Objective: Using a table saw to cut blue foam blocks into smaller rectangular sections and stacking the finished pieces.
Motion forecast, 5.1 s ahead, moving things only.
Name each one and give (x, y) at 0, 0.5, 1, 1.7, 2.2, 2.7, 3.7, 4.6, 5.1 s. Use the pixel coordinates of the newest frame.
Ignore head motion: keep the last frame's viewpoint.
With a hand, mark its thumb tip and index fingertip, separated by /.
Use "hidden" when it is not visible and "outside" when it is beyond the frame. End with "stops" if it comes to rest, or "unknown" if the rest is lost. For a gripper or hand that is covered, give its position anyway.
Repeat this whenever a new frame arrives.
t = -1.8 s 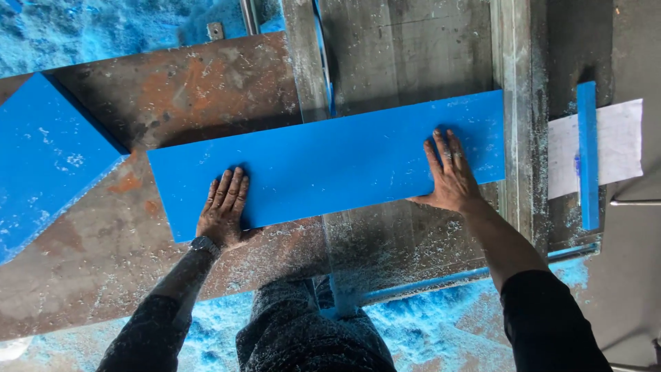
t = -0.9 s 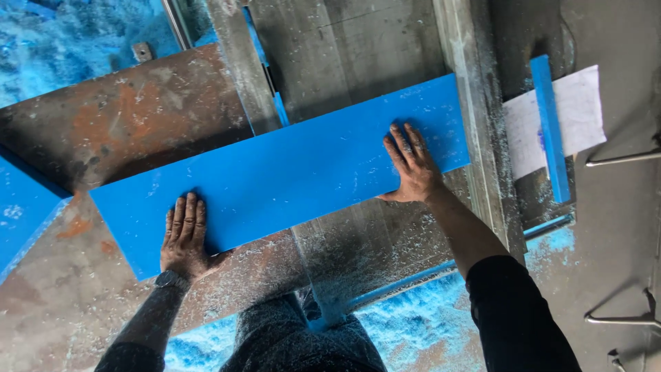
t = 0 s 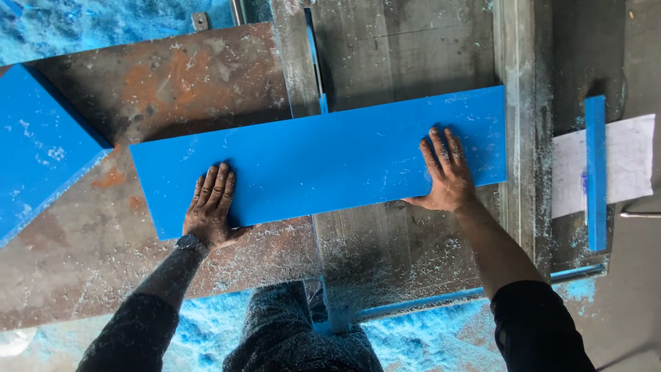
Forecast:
blue foam block with a slanted end: (236, 176) (238, 177) (240, 177) (240, 177) (242, 177) (242, 179) (191, 221) (208, 255) (299, 215)
rectangular blue foam block: (418, 148) (422, 146) (423, 145) (420, 141) (415, 136) (413, 132) (410, 83) hidden hidden
left hand: (255, 225)/(233, 173) (255, 226)/(235, 173) (255, 226)/(236, 174) (256, 225)/(236, 174) (254, 225)/(235, 173) (257, 225)/(234, 176) (212, 263)/(180, 222) (228, 298)/(203, 261) (310, 262)/(296, 217)
right hand: (403, 196)/(418, 142) (404, 194)/(421, 143) (403, 194)/(421, 143) (403, 195)/(422, 144) (403, 195)/(422, 143) (399, 194)/(422, 144) (411, 131)/(417, 97) (335, 288)/(343, 257) (368, 249)/(393, 231)

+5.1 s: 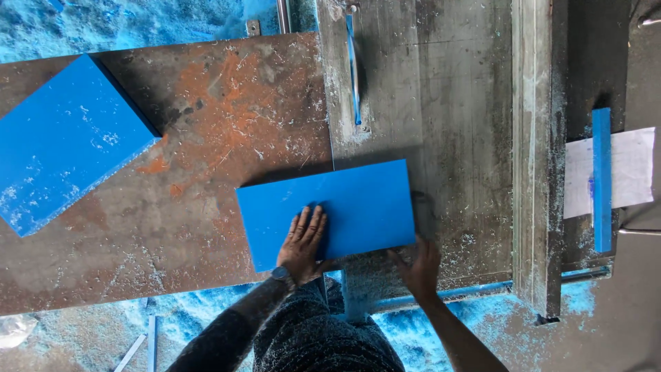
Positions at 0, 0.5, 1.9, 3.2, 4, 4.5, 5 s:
blue foam block with a slanted end: (327, 214) (408, 184) (443, 153) (443, 142) (444, 133) (445, 121) (442, 109)
left hand: (336, 260)/(326, 215) (346, 227)/(323, 207) (382, 198)/(357, 164) (338, 186)/(327, 155) (295, 190)/(260, 126) stops
right hand: (388, 251)/(413, 235) (465, 208)/(456, 223) (486, 190)/(482, 199) (416, 194)/(432, 138) (416, 186)/(433, 130) (415, 172)/(432, 116) (415, 163)/(432, 106)

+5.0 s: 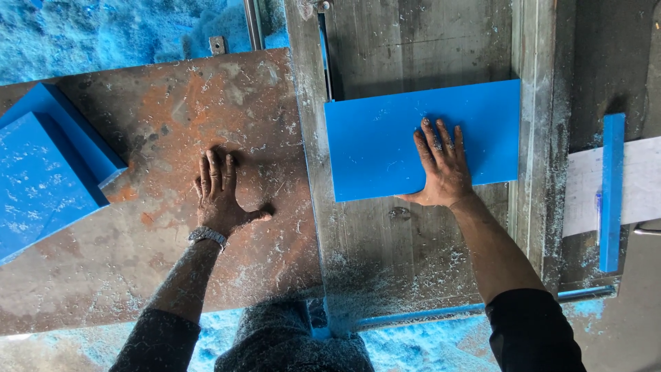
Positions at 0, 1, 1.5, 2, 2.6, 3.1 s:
blue foam block with a slanted end: (424, 141) (424, 101) (423, 75) (421, 58) outside outside
thin blue foam strip: hidden (326, 102) (323, 81) (322, 72) (321, 47) (321, 47)
right hand: (398, 192)/(415, 134) (395, 158)/(412, 93) (394, 138)/(411, 70) (391, 123)/(408, 52) (389, 60)/outside (428, 25)/outside

